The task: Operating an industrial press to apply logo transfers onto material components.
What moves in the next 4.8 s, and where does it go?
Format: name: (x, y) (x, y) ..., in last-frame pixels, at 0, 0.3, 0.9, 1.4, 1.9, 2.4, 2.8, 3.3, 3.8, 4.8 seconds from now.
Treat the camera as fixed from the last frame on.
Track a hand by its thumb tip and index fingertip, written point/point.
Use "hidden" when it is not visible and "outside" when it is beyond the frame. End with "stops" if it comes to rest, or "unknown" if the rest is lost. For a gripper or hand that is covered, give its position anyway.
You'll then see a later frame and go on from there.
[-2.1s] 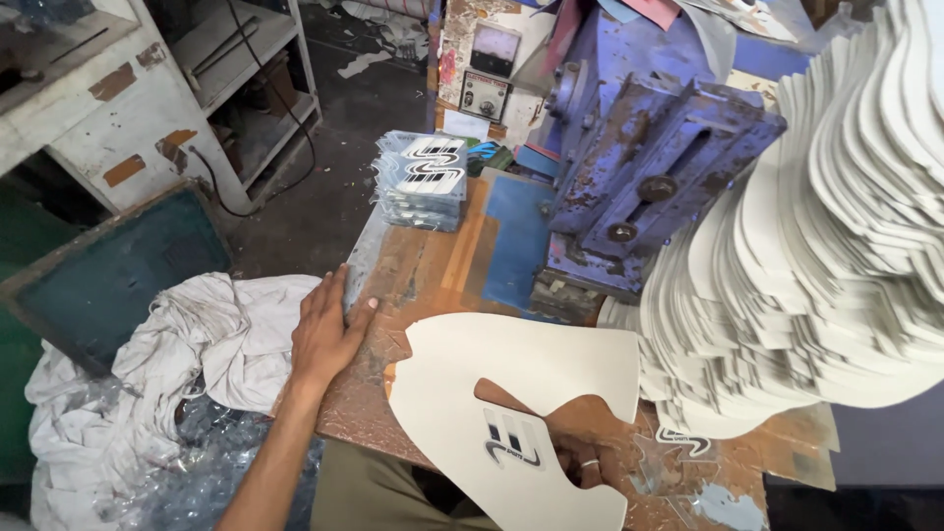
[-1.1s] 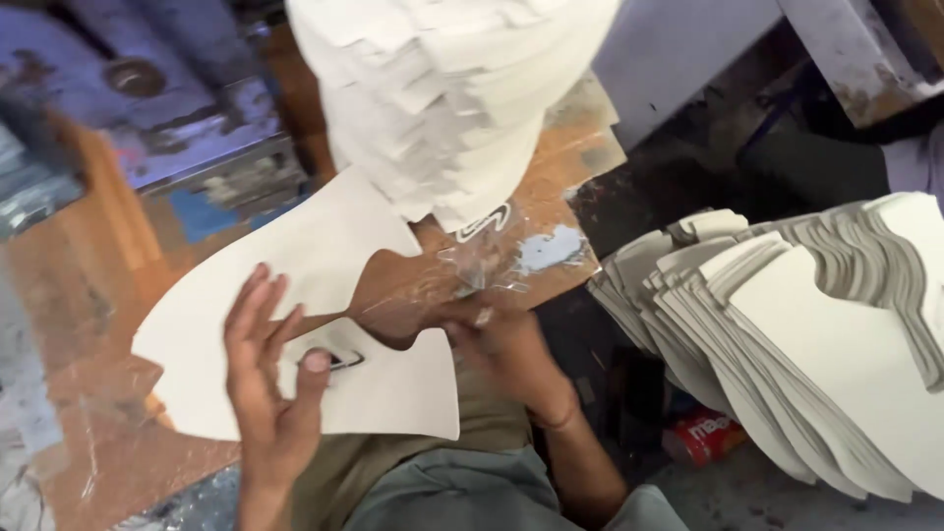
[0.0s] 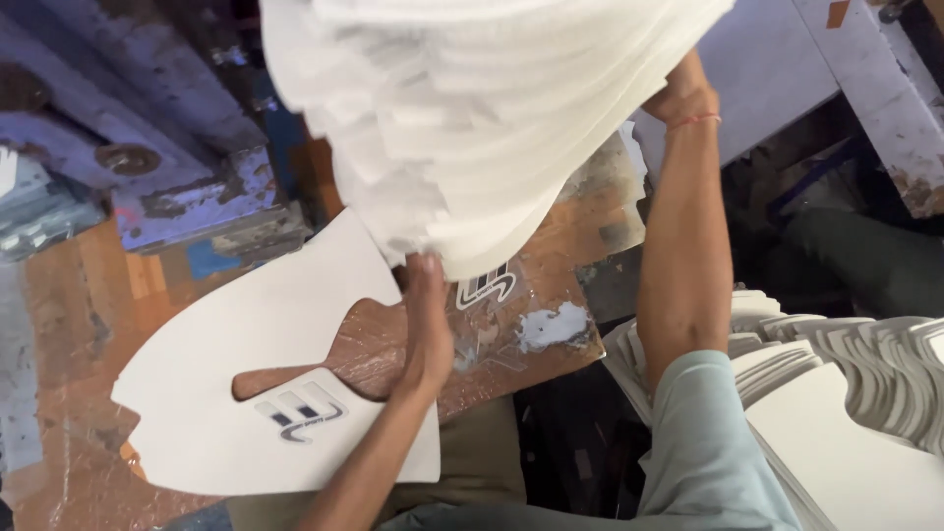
white shoe upper cutout: (221, 386) (221, 386) (221, 386) (221, 386) (221, 386) (239, 409) (227, 363) (232, 327) (171, 340) (125, 365)
tall stack of white cutouts: (472, 103) (557, 59) (567, 37) outside (553, 38) (155, 25) stops
clear transfer film with one logo: (485, 286) (485, 286) (485, 286) (485, 286) (485, 286) (485, 286) (485, 286) (485, 286) (485, 286) (387, 427)
left hand: (426, 259)/(412, 231) (386, 99)/(388, 89) (337, 31)/(332, 23) (454, 74)/(396, 75) (442, 84)/(413, 83) (257, 394)/(184, 332) (244, 328)/(165, 267) (250, 280)/(160, 233) (239, 409)/(191, 355) (293, 462)/(348, 426)
right hand: (657, 14)/(622, 23) (724, 51)/(698, 41) (703, 97)/(677, 93) outside outside (450, 322)/(456, 314) (333, 294)/(356, 220) (326, 239)/(345, 185) (346, 247)/(353, 204) (482, 386)/(459, 379)

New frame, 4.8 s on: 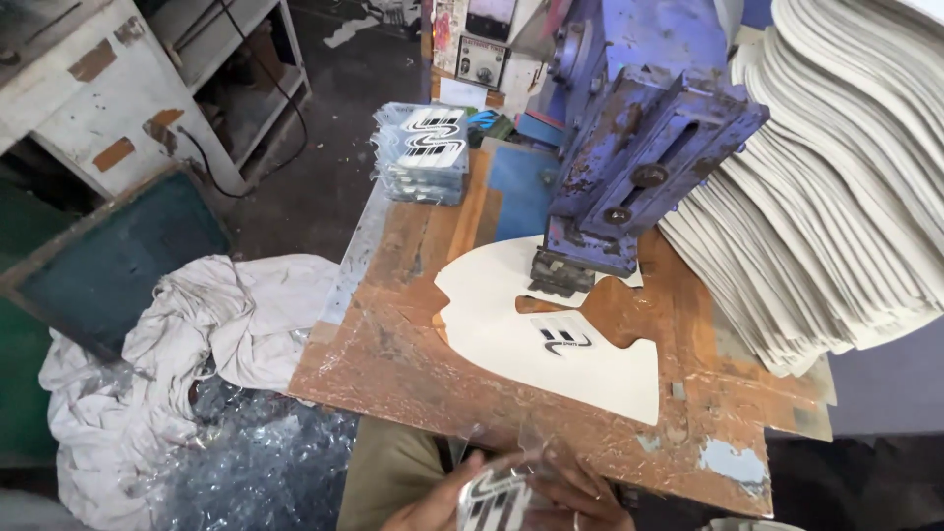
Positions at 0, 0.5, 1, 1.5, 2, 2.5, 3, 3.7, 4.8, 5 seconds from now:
white shoe upper cutout: (504, 307) (504, 307) (504, 307) (504, 307) (504, 307) (504, 307) (504, 307) (504, 307) (501, 334) (510, 332)
clear transfer film with one logo: (497, 499) (530, 521) (513, 529) (507, 517) (519, 514) (532, 516) (539, 504) (548, 500) (643, 432) (641, 435)
left hand: (483, 457)/(518, 463) (523, 485)/(549, 481) (504, 470)/(524, 471) (474, 438)/(507, 448) (481, 447)/(510, 454) (505, 489)/(518, 458) (507, 480)/(518, 471) (504, 489)/(507, 483) (513, 320)/(510, 290) (513, 326)/(512, 298)
right hand: (602, 520)/(585, 499) (560, 495)/(552, 477) (555, 499)/(549, 486) (541, 509)/(553, 476) (557, 502)/(550, 496) (565, 499)/(565, 488) (575, 497)/(579, 477) (582, 493)/(584, 483) (674, 446)/(679, 434) (675, 449)/(679, 440)

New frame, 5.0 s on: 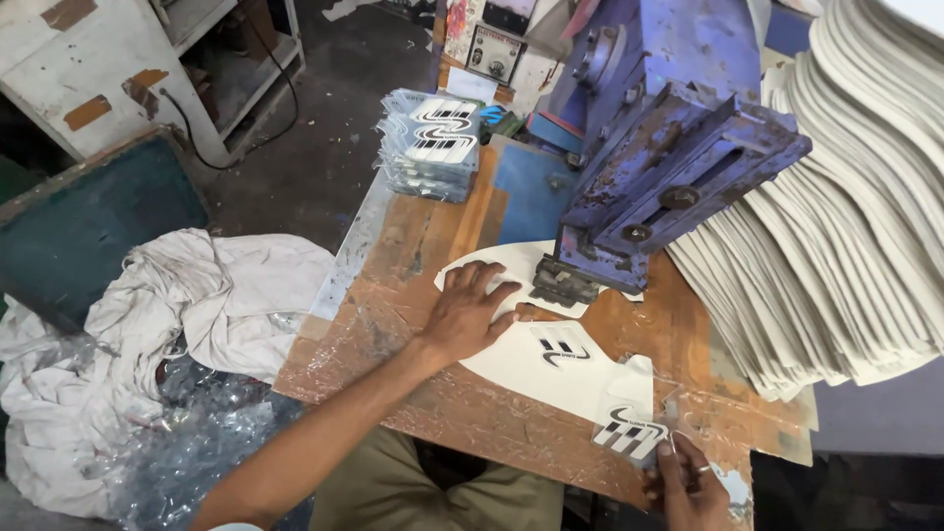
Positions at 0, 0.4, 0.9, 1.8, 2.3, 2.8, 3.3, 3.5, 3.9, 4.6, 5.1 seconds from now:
white shoe upper cutout: (512, 324) (511, 324) (506, 328) (510, 328) (503, 331) (506, 328) (506, 328) (511, 327) (516, 301) stops
clear transfer film with one logo: (631, 431) (634, 426) (567, 369) (558, 308) (550, 312) (549, 309) (551, 309) (552, 311) (567, 292) stops
left hand: (515, 318)/(516, 288) (515, 323)/(523, 288) (502, 333)/(513, 296) (506, 330)/(518, 288) (510, 323)/(525, 290) (514, 321)/(528, 289) (512, 321)/(528, 288) (516, 328)/(533, 295) (410, 334)/(405, 304) (416, 347)/(408, 329) (413, 341)/(404, 327)
right hand: (665, 449)/(669, 439) (668, 445)/(672, 435) (619, 369)/(618, 359) (593, 311)/(591, 301) (585, 322)/(593, 304) (589, 324)/(594, 304) (591, 323)/(597, 302) (593, 328)/(595, 310) (625, 403)/(626, 395) (477, 436)/(479, 350) (524, 380)/(523, 364)

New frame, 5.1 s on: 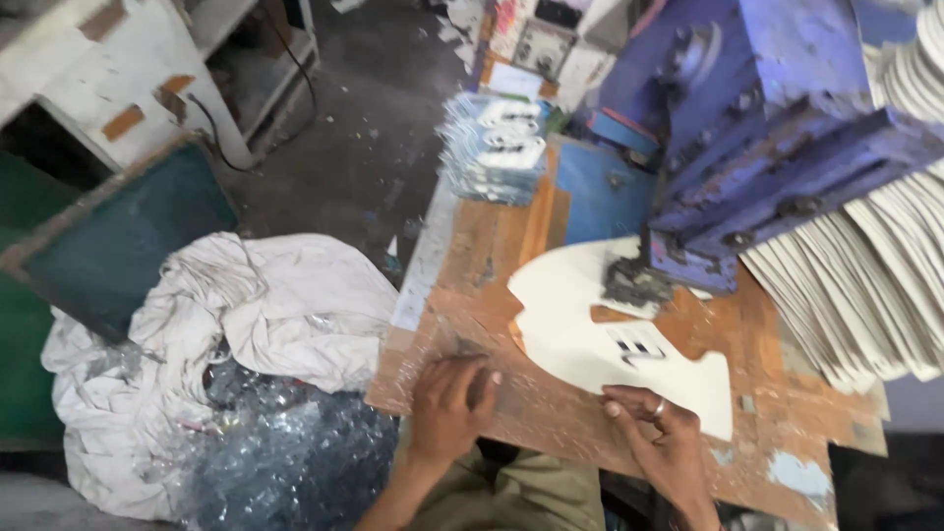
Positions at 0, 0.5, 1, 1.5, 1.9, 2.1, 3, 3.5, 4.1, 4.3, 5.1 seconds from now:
clear transfer sheet with two logos: (509, 134) (509, 134) (519, 133) (636, 207) (750, 425) (746, 423) (765, 436) (768, 433) (754, 430) (753, 433) (764, 447)
left hand: (495, 375)/(485, 361) (530, 224)/(511, 183) (512, 143)/(513, 133) (609, 271)/(617, 261) outside/(752, 444) outside (529, 404)/(526, 400) (524, 402)/(519, 400) (520, 388)/(517, 380) (515, 406)/(511, 399) (522, 397)/(522, 395)
right hand: (611, 410)/(608, 392) (701, 445)/(695, 433) (702, 453)/(699, 442) (730, 449)/(705, 424) (744, 448)/(754, 427) (754, 445)/(757, 434) (789, 459)/(798, 444) (798, 453)/(802, 443) (782, 456)/(792, 449) (780, 453)/(786, 444) (803, 469)/(808, 463)

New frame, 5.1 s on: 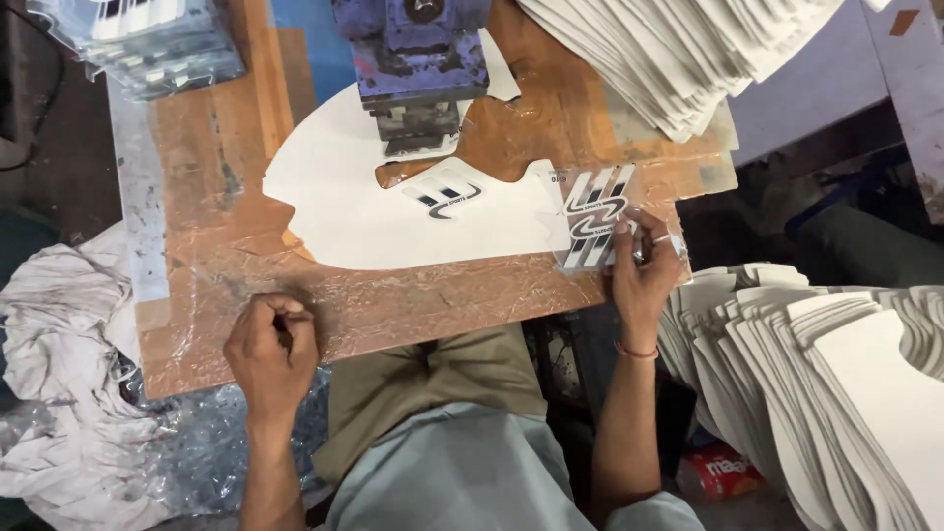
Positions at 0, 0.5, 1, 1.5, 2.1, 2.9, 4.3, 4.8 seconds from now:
white shoe upper cutout: (363, 181) (363, 181) (363, 181) (363, 181) (356, 194) (299, 339) (288, 340) (293, 349)
clear transfer film with one logo: (419, 148) (419, 148) (419, 148) (419, 148) (419, 148) (312, 250) (300, 255) (300, 262)
clear transfer sheet with two logos: (596, 217) (598, 220) (593, 223) (638, 218) (627, 203) stops
left hand: (294, 310)/(292, 308) (290, 312)/(293, 312) (290, 306)/(291, 306) (286, 287)/(267, 257) (346, 143)/(317, 112) (267, 247)/(255, 237) (285, 215)/(285, 194) (278, 219)/(299, 206)
right hand: (621, 225)/(628, 215) (624, 225)/(621, 219) (620, 227)/(622, 220) (659, 218)/(664, 210) (561, 240)/(565, 232) (414, 226)/(415, 202) (484, 281)/(478, 261) (343, 270)/(338, 248)

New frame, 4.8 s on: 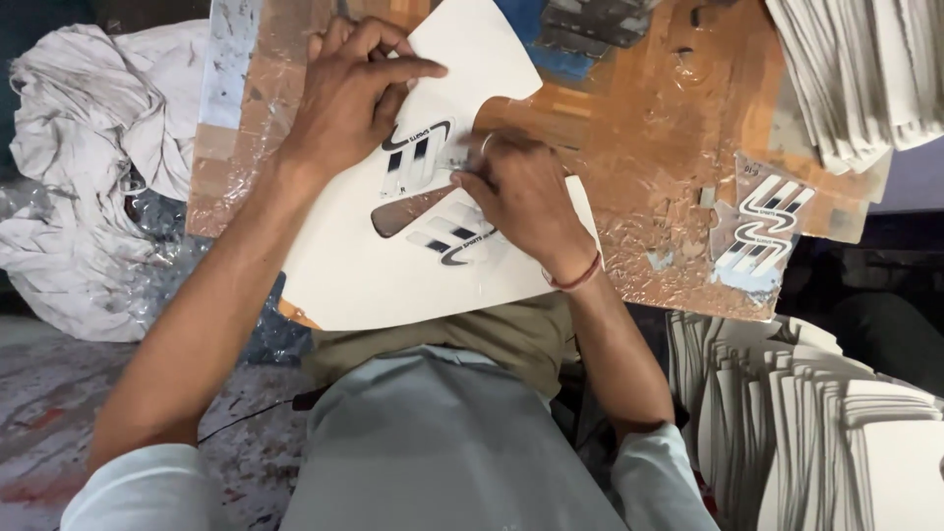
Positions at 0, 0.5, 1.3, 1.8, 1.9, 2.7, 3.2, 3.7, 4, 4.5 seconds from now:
white shoe upper cutout: (360, 232) (360, 233) (388, 246) (389, 241) (386, 247) (390, 249) (417, 294) (483, 240) (497, 244) (537, 113)
left hand: (402, 84)/(435, 80) (410, 94)/(436, 90) (429, 159)/(405, 84) (414, 145)/(407, 99) (411, 145)/(405, 98) (403, 153)/(406, 103) (385, 218)/(371, 140) (533, 181)/(561, 95) (503, 223)/(496, 103) (546, 85)/outside
right hand: (458, 180)/(461, 151) (494, 427)/(492, 404) (526, 237)/(538, 196) (497, 237)/(485, 200) (474, 241)/(456, 201) (515, 227)/(508, 209) (547, 243)/(547, 225) (594, 235)/(630, 181) (602, 229)/(656, 170) (658, 110)/(715, 61)

